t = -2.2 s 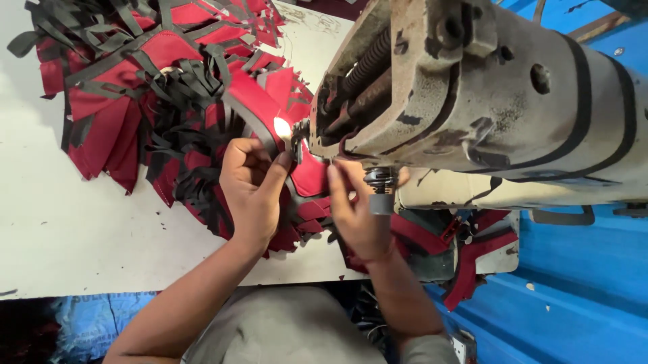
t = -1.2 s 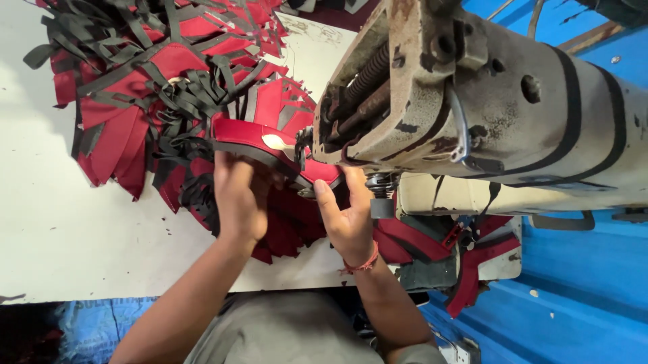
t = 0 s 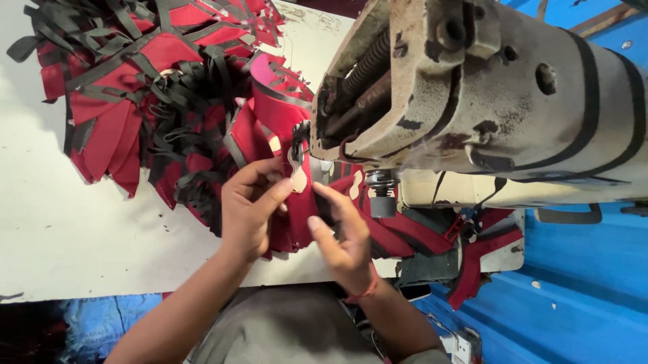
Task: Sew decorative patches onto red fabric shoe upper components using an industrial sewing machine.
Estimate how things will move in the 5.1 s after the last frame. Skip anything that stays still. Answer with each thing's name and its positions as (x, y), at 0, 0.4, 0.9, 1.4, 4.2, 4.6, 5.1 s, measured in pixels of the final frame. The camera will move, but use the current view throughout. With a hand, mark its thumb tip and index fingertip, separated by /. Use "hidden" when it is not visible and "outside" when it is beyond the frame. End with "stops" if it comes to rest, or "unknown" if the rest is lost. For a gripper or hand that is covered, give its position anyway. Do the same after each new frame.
red shoe upper with cream patches: (294, 162) (297, 158) (292, 151) (272, 137) (295, 189) (296, 194) (235, 182)
left hand: (289, 185)/(288, 166) (292, 173)/(289, 151) (285, 162)/(289, 143) (286, 163)/(271, 154) (296, 163)/(287, 130) (301, 165)/(285, 127) (234, 144)/(232, 132)
right hand: (314, 221)/(318, 186) (315, 216)/(321, 181) (303, 211)/(313, 172) (339, 179)/(333, 163) (632, 187)/(647, 170) (643, 194)/outside unknown

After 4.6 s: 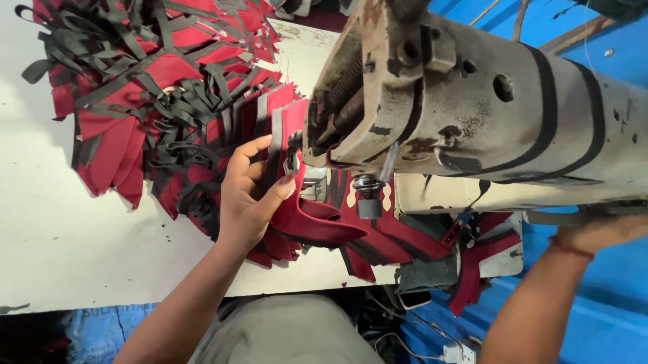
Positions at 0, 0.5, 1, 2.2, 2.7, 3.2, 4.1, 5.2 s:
red shoe upper with cream patches: (289, 207) (230, 197) (212, 202) (212, 202) (212, 202) (212, 202) hidden hidden
red shoe upper with cream patches: (354, 217) (354, 217) (354, 217) (303, 238) (293, 200) (268, 214) (289, 180) (282, 170)
left hand: (290, 179)/(274, 143) (227, 161)/(225, 149) (310, 233)/(309, 217) (252, 216)/(274, 209) (263, 152)/(268, 150) (269, 197)/(278, 178) (287, 193)/(279, 177) (271, 177)/(255, 160)

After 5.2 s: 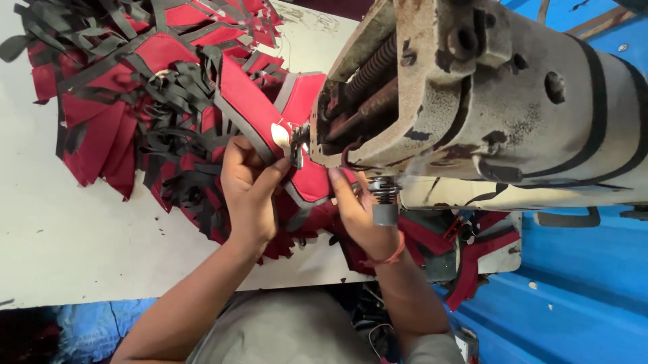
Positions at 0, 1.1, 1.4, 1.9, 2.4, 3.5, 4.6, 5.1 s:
red shoe upper with cream patches: (294, 157) (286, 169) (280, 175) (291, 158) (288, 162) (273, 133) (276, 206) (284, 201)
left hand: (283, 164)/(267, 145) (281, 181)/(279, 164) (271, 175)/(280, 163) (288, 184)/(285, 169) (285, 164)/(287, 149) (282, 159)/(277, 150) (282, 168)/(286, 141) (286, 159)/(287, 130)
right hand: (340, 185)/(337, 172) (305, 225)/(313, 203) (269, 233)/(276, 209) (321, 221)/(324, 187) (298, 219)/(307, 187) (343, 175)/(341, 161) (289, 209)/(294, 182) (463, 223)/(476, 210)

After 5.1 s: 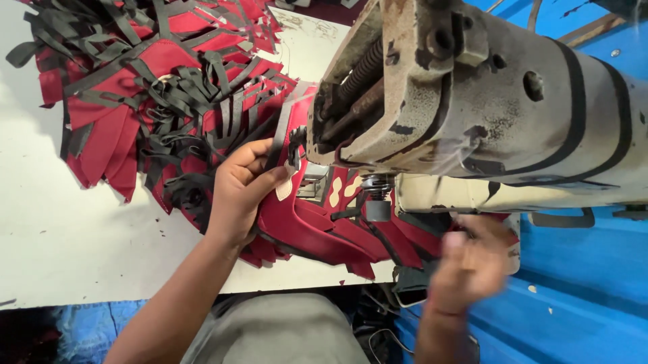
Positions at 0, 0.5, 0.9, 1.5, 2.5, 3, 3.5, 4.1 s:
red shoe upper with cream patches: (283, 212) (294, 204) (300, 203) (248, 178) (241, 186) hidden hidden hidden
red shoe upper with cream patches: (339, 202) (339, 202) (339, 202) (339, 202) (357, 218) (308, 196) (284, 206) (276, 203)
left hand: (286, 172)/(287, 144) (289, 163)/(283, 134) (299, 179)/(280, 129) (244, 150)/(248, 130) (339, 261)/(340, 210) (288, 148)/(285, 162) (287, 190)/(290, 170) (273, 180)/(284, 160)

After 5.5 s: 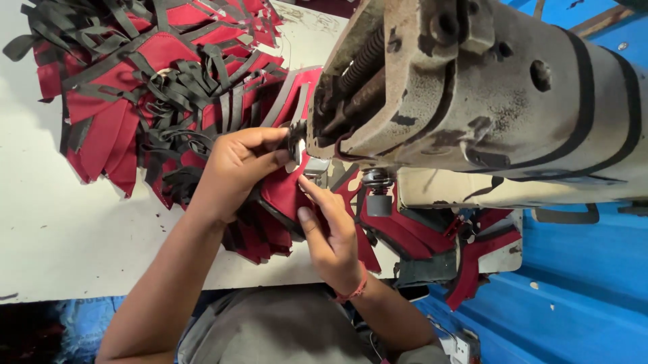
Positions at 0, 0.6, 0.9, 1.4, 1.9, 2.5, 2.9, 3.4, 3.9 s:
red shoe upper with cream patches: (287, 187) (292, 155) (288, 149) (264, 180) (272, 180) (299, 170) (287, 161) (288, 151) (267, 132)
left hand: (285, 155)/(293, 135) (279, 157)/(263, 145) (262, 157)/(252, 136) (257, 156)/(257, 170) (267, 176)/(275, 154) (291, 181)/(281, 160) (280, 164)/(284, 138) (278, 159)/(276, 136) (274, 157)/(263, 142)
right hand: (303, 211)/(302, 179) (332, 177)/(336, 162) (313, 192)/(329, 164) (331, 183)/(344, 166) (259, 238)/(273, 205) (329, 217)/(324, 182) (287, 221)/(300, 182) (308, 209)/(309, 170) (329, 185)/(321, 165)

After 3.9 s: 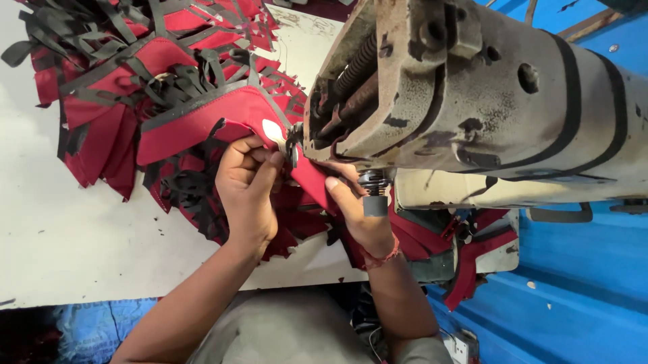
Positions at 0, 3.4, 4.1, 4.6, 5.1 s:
red shoe upper with cream patches: (268, 131) (200, 178) (200, 178) (200, 178) (181, 132)
heap of red uppers with black straps: (130, 86) (130, 86) (122, 43) (138, 41) (138, 41)
stack of red shoe uppers: (283, 217) (283, 217) (283, 217) (225, 189) (187, 151)
left hand: (276, 156)/(264, 142) (179, 136)/(159, 104) (141, 63)/outside (151, 160)/(119, 132) (179, 150)/(123, 94)
right hand: (330, 184)/(322, 164) (574, 200)/(609, 192) (263, 249)/(266, 205) (251, 250)/(258, 194) (196, 205)/(205, 152)

